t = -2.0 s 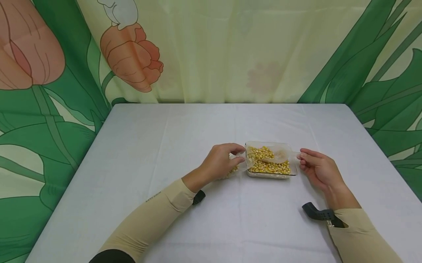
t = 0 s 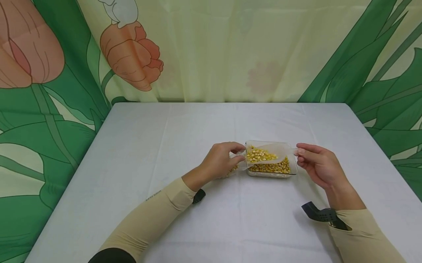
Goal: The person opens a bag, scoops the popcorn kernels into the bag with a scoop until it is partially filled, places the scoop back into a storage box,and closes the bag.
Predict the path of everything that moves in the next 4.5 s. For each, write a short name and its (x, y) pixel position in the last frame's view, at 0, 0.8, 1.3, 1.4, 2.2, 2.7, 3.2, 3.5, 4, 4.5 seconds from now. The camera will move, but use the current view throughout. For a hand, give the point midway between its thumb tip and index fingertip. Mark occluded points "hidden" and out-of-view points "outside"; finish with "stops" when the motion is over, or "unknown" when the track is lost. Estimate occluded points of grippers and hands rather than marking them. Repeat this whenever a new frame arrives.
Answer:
translucent plastic scoop: (270, 153) (266, 155) (266, 154) (266, 154) (266, 153) (268, 152) (283, 147) (286, 150) (281, 152) (279, 152)
right hand: (300, 147) (296, 145) (297, 144) (296, 144) (297, 142) (300, 141) (314, 140) (317, 140) (311, 144) (308, 145)

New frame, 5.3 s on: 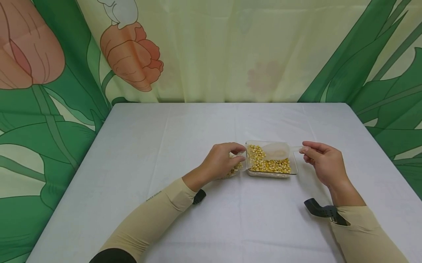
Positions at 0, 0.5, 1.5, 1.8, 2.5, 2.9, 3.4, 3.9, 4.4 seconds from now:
translucent plastic scoop: (277, 151) (275, 151) (270, 152) (270, 152) (272, 152) (273, 149) (276, 147) (273, 151) (268, 154)
right hand: (306, 145) (304, 145) (296, 148) (297, 148) (300, 148) (304, 146) (307, 143) (304, 146) (298, 147)

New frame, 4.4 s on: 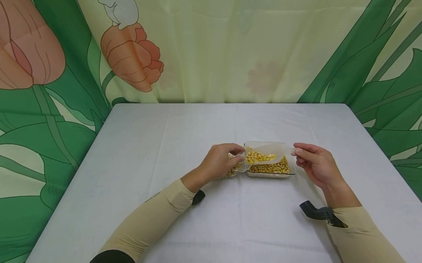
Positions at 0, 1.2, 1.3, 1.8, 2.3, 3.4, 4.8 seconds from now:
translucent plastic scoop: (268, 154) (266, 152) (267, 152) (279, 144) (286, 149) (286, 153) (286, 153)
right hand: (298, 148) (297, 142) (299, 141) (315, 138) (319, 140) (316, 143) (314, 145)

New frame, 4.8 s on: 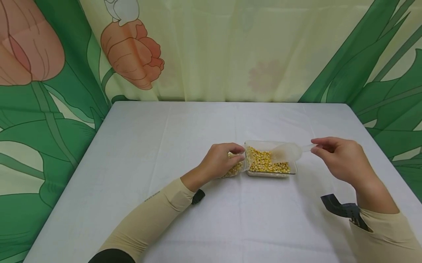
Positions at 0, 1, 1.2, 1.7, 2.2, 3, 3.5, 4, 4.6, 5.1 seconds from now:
translucent plastic scoop: (288, 153) (278, 156) (276, 156) (272, 157) (272, 156) (276, 153) (283, 150) (278, 150) (271, 154) (270, 153)
right hand: (316, 145) (304, 151) (302, 151) (297, 153) (295, 152) (306, 149) (316, 147) (311, 147) (302, 147) (302, 146)

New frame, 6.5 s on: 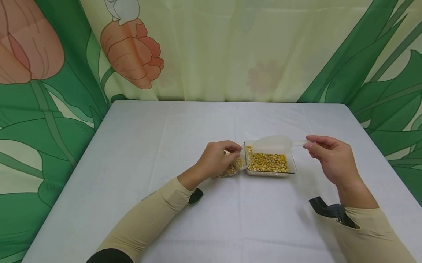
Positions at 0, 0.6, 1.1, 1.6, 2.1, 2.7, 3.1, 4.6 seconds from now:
translucent plastic scoop: (276, 145) (273, 154) (271, 156) (270, 156) (267, 156) (267, 156) (267, 156) hidden
left hand: (243, 153) (242, 152) (240, 146) (241, 144) (240, 143) (238, 142) (236, 142) (230, 135)
right hand: (310, 141) (304, 147) (300, 152) (299, 154) (302, 150) (291, 148) (265, 152) (253, 148)

